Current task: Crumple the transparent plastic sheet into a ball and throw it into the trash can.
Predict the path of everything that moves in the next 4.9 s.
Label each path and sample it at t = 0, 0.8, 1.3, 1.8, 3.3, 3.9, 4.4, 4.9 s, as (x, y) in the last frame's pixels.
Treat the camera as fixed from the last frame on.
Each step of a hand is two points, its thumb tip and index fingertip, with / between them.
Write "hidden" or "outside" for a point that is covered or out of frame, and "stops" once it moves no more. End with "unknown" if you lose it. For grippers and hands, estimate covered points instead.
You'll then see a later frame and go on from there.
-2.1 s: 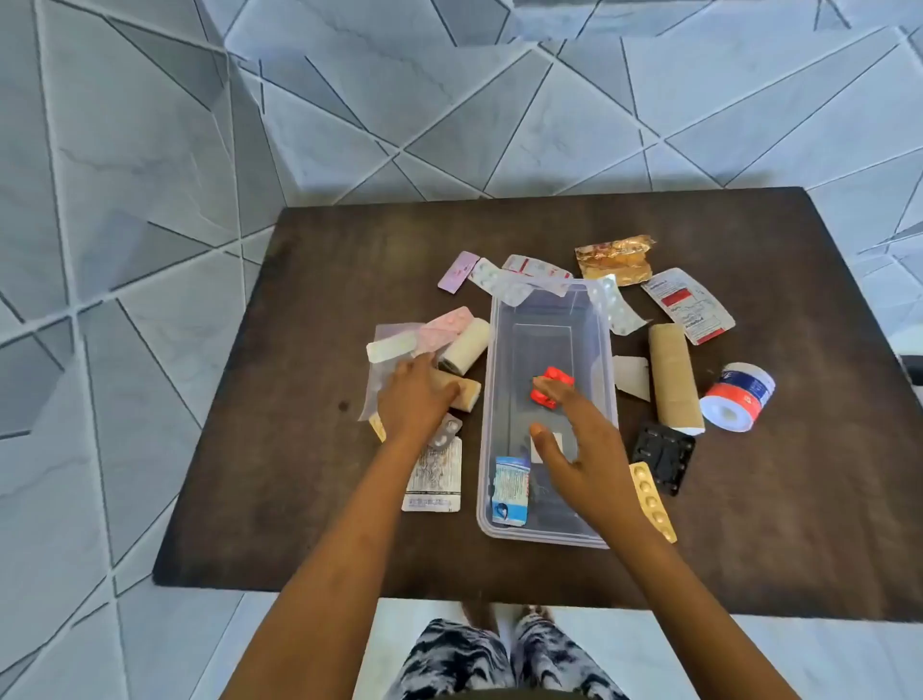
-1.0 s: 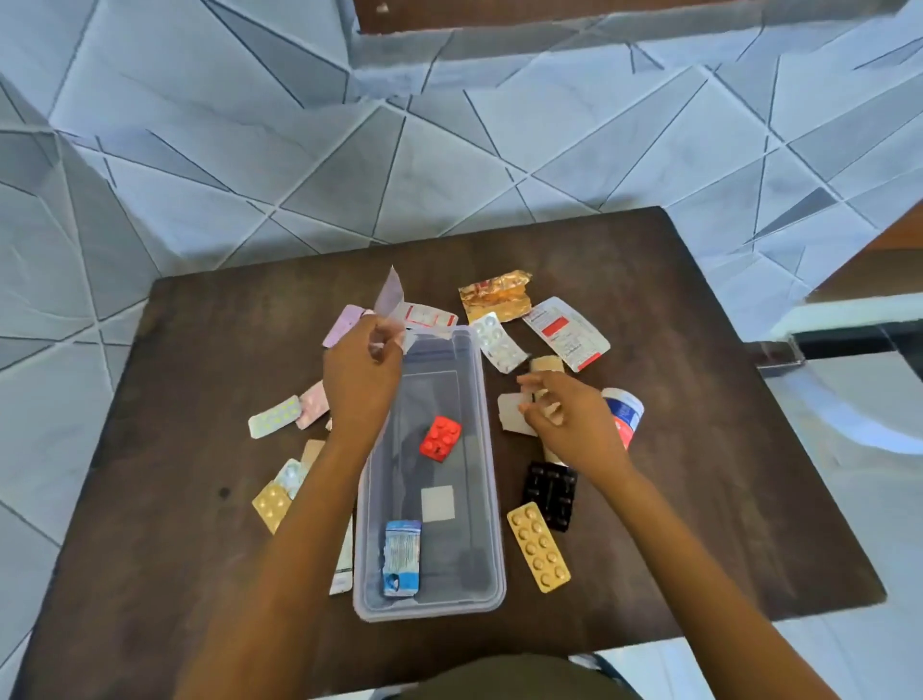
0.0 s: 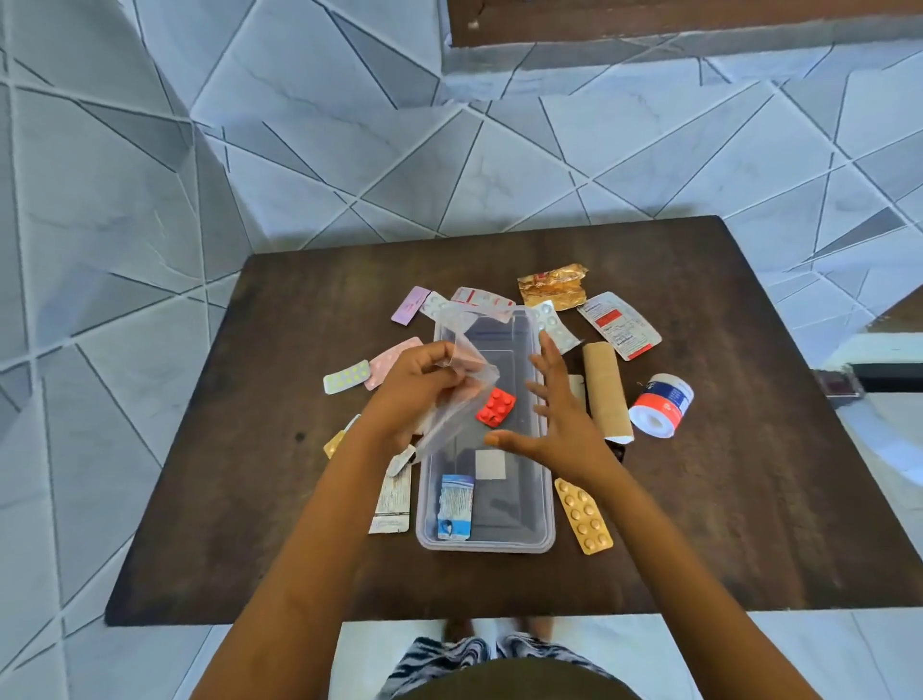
transparent plastic sheet: (461, 382) (514, 441) (521, 426) (690, 438) (709, 531) hidden hidden hidden
left hand: (461, 371)/(483, 366) (512, 438)/(520, 397) (498, 416)/(499, 410) (667, 433)/(671, 419) (712, 535)/(702, 529) (722, 526)/(709, 518) outside outside
right hand: (483, 428)/(533, 330) (523, 415)/(535, 416) (581, 430)/(567, 424) (790, 471)/(781, 458) (799, 545)/(788, 531) (788, 537)/(777, 520) outside outside

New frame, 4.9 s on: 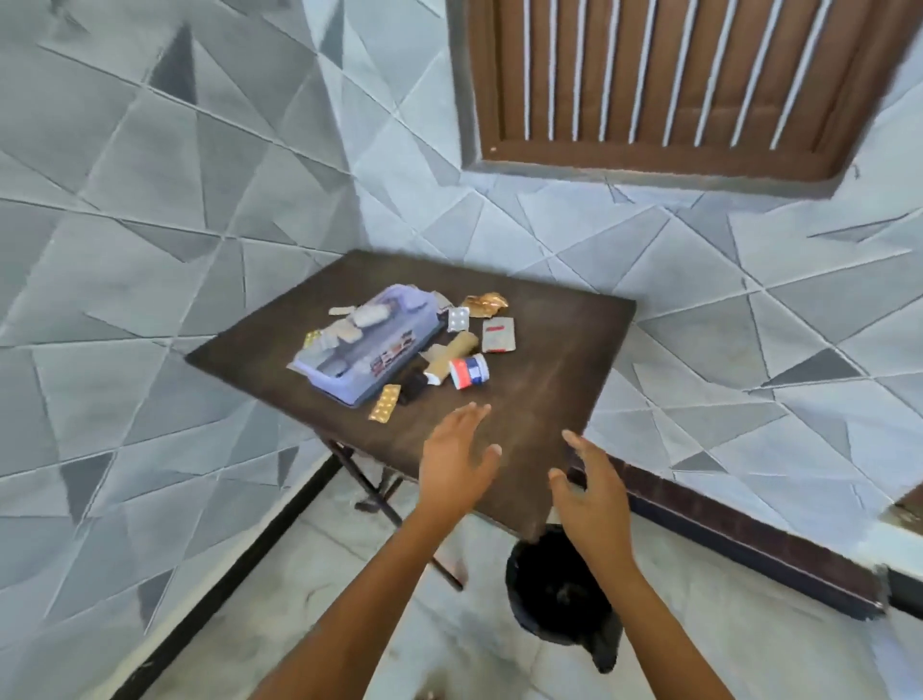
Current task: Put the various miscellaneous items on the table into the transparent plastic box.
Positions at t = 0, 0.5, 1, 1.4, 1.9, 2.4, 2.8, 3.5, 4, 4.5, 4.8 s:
short gold blister pack: (312, 339) (312, 339) (312, 339) (312, 339) (311, 346) (311, 352) (312, 352) (328, 337) (337, 372) stops
black blister pack: (412, 385) (412, 385) (412, 385) (412, 385) (407, 388) (418, 386) (414, 377) (377, 331) (352, 373) stops
left hand: (501, 441)/(487, 406) (327, 371)/(330, 355) (315, 325)/(319, 319) (305, 321)/(308, 320) (315, 335)/(319, 322) (313, 340)/(317, 327) (315, 344)/(311, 331) (335, 323)/(346, 323) (346, 348)/(354, 353) (333, 322)/(338, 316) (335, 348)/(330, 327)
right hand: (553, 469)/(560, 432) (372, 388)/(382, 362) (363, 350)/(374, 334) (377, 361)/(390, 346) (389, 385)/(407, 369) (394, 379)/(423, 375) (394, 373)/(415, 373) (363, 333)/(386, 316) (353, 363)/(365, 356) (403, 338)/(420, 330) (429, 360)/(454, 343)

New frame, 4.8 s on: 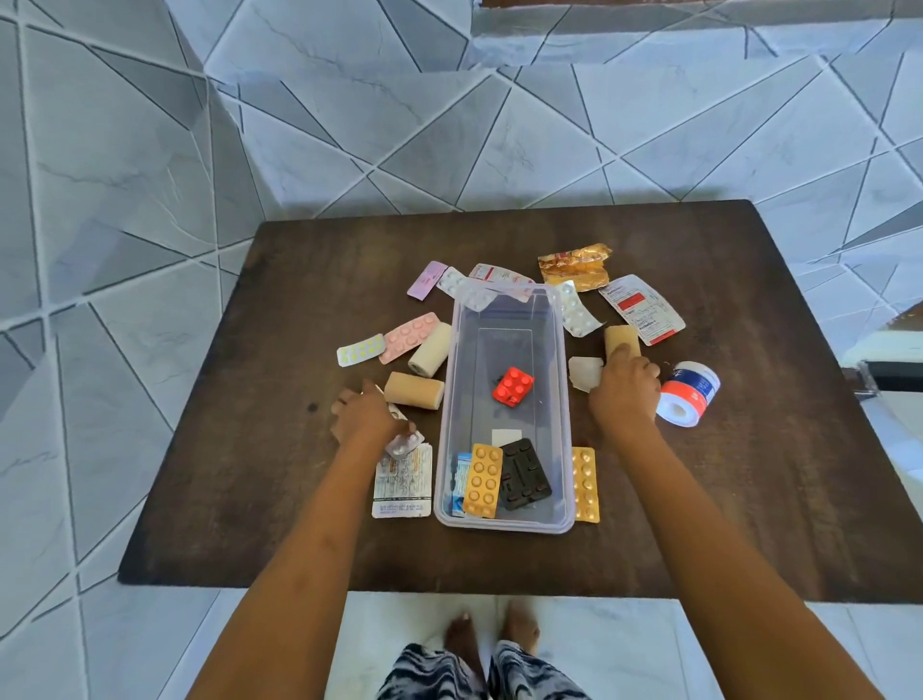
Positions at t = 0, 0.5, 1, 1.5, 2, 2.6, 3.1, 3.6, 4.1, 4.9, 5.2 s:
silver ten-tablet blister pack: (401, 430) (392, 398) (477, 460) stops
long tan bandage roll: (623, 354) (626, 333) (515, 442) (525, 463) stops
short tan bandage roll: (414, 391) (414, 391) (414, 391) (414, 391) (429, 397) (459, 321) (471, 354) (481, 386) stops
red, white and blue tape roll: (688, 394) (688, 394) (688, 394) (688, 394) (615, 358) (564, 304) (526, 367) stops
large printed silver blister pack: (402, 482) (402, 482) (402, 482) (402, 482) (402, 482) (402, 482) (402, 482) (402, 482) (411, 491) (475, 460) (481, 480)
long gold blister pack: (584, 483) (584, 483) (584, 483) (584, 483) (584, 483) (584, 483) (584, 483) (584, 483) (576, 480) (540, 468) (537, 479)
left hand: (414, 427)/(368, 391) (380, 365)/(390, 343) (475, 428)/(493, 414) (466, 421)/(487, 393) (420, 403)/(421, 375) (465, 329)/(440, 312) (484, 390)/(485, 383) (400, 409)/(412, 399) (407, 505)/(412, 438) (482, 414)/(496, 414) (481, 434)/(501, 434)
right hand: (602, 394)/(626, 354) (604, 347)/(652, 330) (503, 445)/(535, 381) (539, 435)/(539, 425) (595, 377)/(638, 328) (548, 324)/(586, 270) (523, 381)/(524, 329) (592, 414)/(586, 387) (561, 521)/(573, 432) (542, 441)/(520, 419) (535, 444)/(527, 423)

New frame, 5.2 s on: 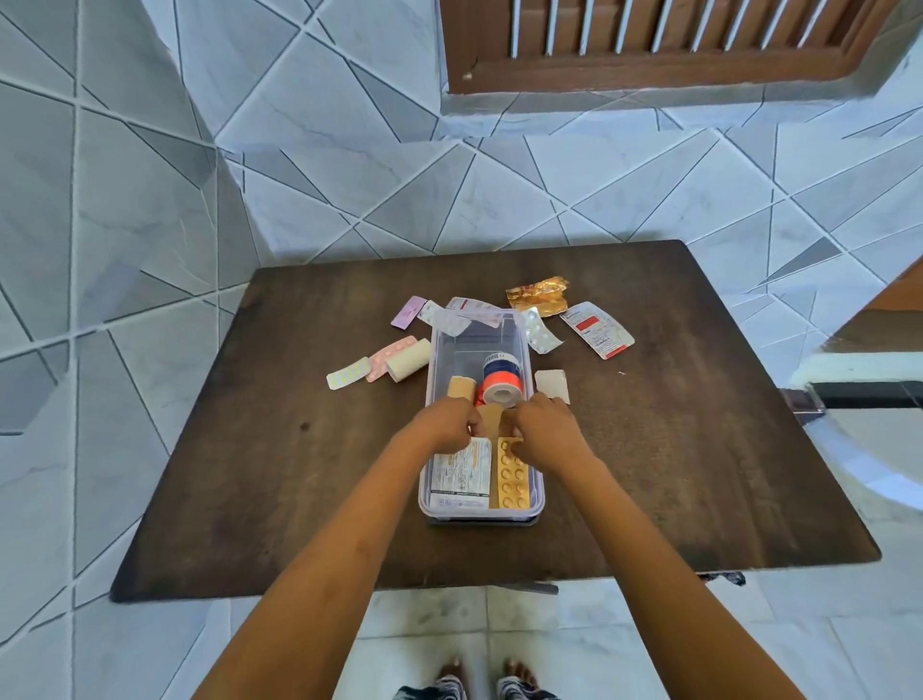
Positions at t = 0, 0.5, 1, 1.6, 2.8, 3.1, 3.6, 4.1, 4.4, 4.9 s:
long gold blister pack: (512, 473) (523, 488) stops
white gauze roll: (410, 359) (413, 356) (415, 352) (442, 352) (461, 386) stops
silver blister pack: (539, 332) (539, 332) (533, 321) (538, 329) (474, 355) (480, 351) (480, 351) (480, 351) (480, 351) hidden
pink blister pack: (389, 357) (389, 357) (389, 357) (389, 357) (389, 357) (389, 357) (403, 357) (401, 305) (448, 293) (470, 356)
small white blister pack with yellow pills: (348, 372) (348, 372) (348, 372) (348, 372) (348, 372) (348, 372) (370, 360) (394, 346) (440, 336) (444, 385)
wide silver pill pack with red label: (597, 329) (597, 329) (597, 329) (597, 329) (597, 329) (597, 329) (585, 317) (550, 286) (508, 305) (496, 356)
left hand: (460, 433)/(478, 435) (430, 343)/(439, 340) (419, 369)/(407, 344) (455, 346)/(442, 325) (432, 317)/(439, 316) (372, 347)/(378, 336) (402, 371)/(390, 356) (396, 313)/(392, 316) (443, 303)/(445, 296) (453, 338)/(451, 331)
right hand: (508, 439)/(501, 423) (520, 355)/(516, 348) (532, 333)/(549, 322) (535, 352)/(564, 335) (489, 338)/(484, 330) (511, 289)/(514, 280) (582, 335)/(613, 314) (570, 279)/(571, 275) (521, 298)/(520, 302) (509, 335)/(515, 323)

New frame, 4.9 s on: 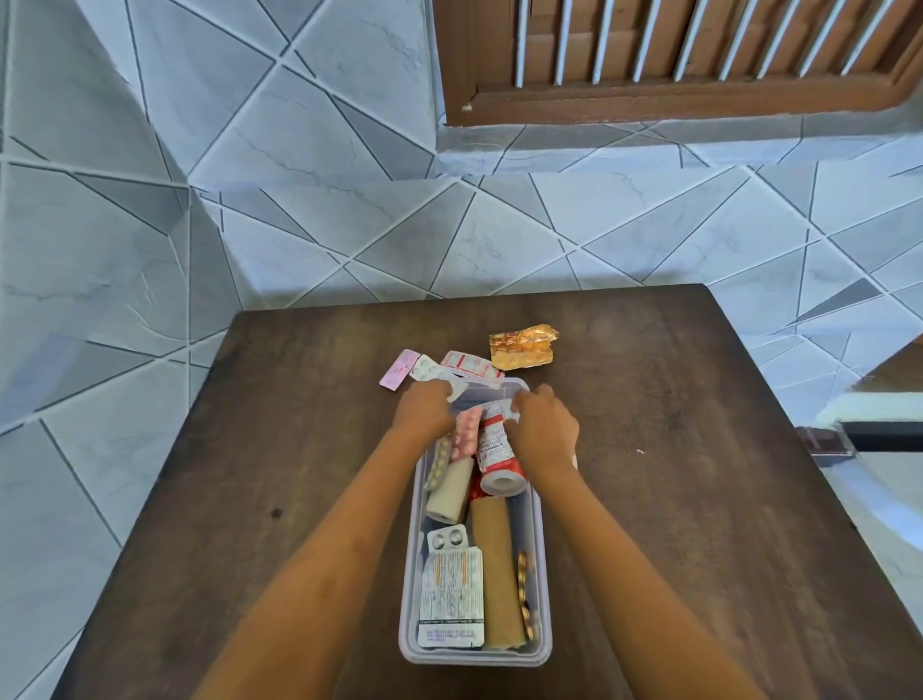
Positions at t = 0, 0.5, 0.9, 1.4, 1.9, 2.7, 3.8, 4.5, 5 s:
small purple blister pack: (399, 369) (399, 369) (399, 369) (406, 357) (408, 352) (451, 542) (431, 529) stops
narrow silver pill strip with red stripes: (473, 367) (473, 367) (473, 367) (457, 360) (471, 333) (504, 540) stops
white blister strip: (436, 374) (436, 374) (436, 374) (436, 374) (436, 374) (436, 374) (460, 383) (427, 344) (444, 511)
crinkled gold foil pack: (522, 346) (522, 346) (522, 346) (522, 346) (522, 346) (522, 346) (509, 348) (506, 336) (498, 511)
left hand: (446, 417)/(445, 404) (452, 442)/(463, 434) (391, 370)/(405, 365) (403, 373)/(395, 360) (404, 356)/(401, 353) (449, 509)/(473, 499) (453, 381)/(458, 357) (419, 353)/(413, 335) (422, 517)/(440, 457)
right hand: (511, 414)/(518, 398) (500, 423)/(500, 414) (514, 364)/(512, 358) (465, 365)/(470, 352) (480, 320)/(485, 327) (509, 518)/(504, 482) (522, 350)/(524, 315) (524, 340)/(533, 343) (513, 507)/(526, 454)

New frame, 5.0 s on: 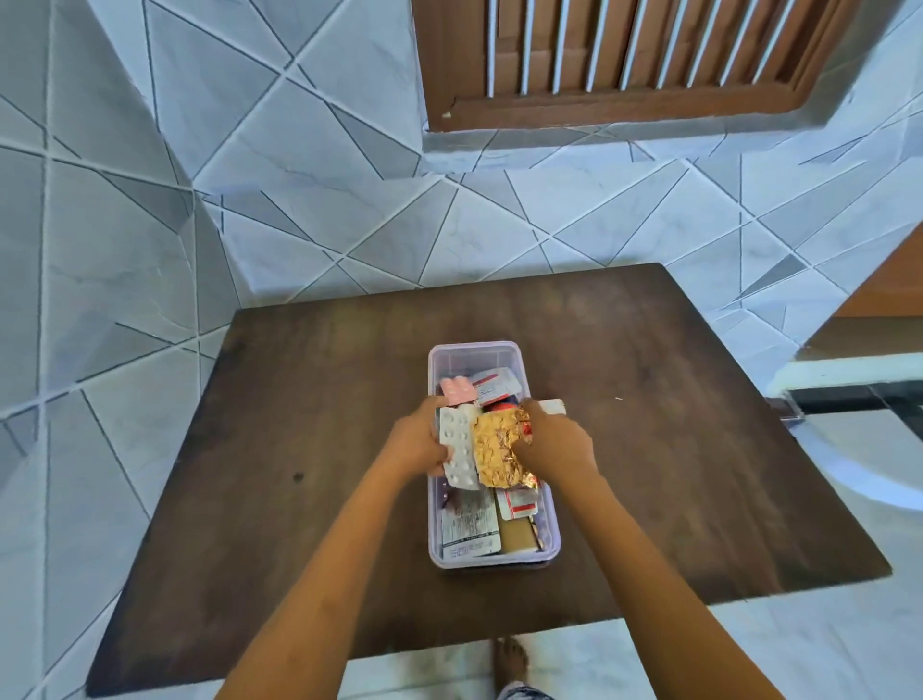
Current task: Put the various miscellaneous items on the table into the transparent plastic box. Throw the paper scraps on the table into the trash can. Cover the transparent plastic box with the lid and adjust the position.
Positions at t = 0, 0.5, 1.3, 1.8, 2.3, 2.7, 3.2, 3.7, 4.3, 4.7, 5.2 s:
white blister strip: (459, 445) (477, 512) (488, 545) hidden hidden hidden hidden hidden hidden hidden hidden
crinkled gold foil pack: (503, 447) (499, 472) (471, 488) stops
white paper scrap: (552, 407) (552, 407) (552, 407) (563, 424) (630, 397) (791, 403) (913, 466) (706, 546) hidden hidden hidden
left hand: (440, 453)/(450, 404) (447, 478)/(455, 457) (491, 432)/(502, 426) (557, 408)/(558, 387) (623, 388)/(628, 384) (769, 397)/(773, 388) (901, 471)/(895, 462) (715, 554)/(707, 556) (752, 542)/(730, 532) outside outside
right hand: (517, 438)/(524, 396) (514, 450)/(515, 436) (549, 440)/(561, 424) (625, 411)/(625, 398) (706, 414)/(705, 399) (852, 425)/(847, 409) outside (778, 533)/(766, 521) (808, 534)/(794, 512) outside outside

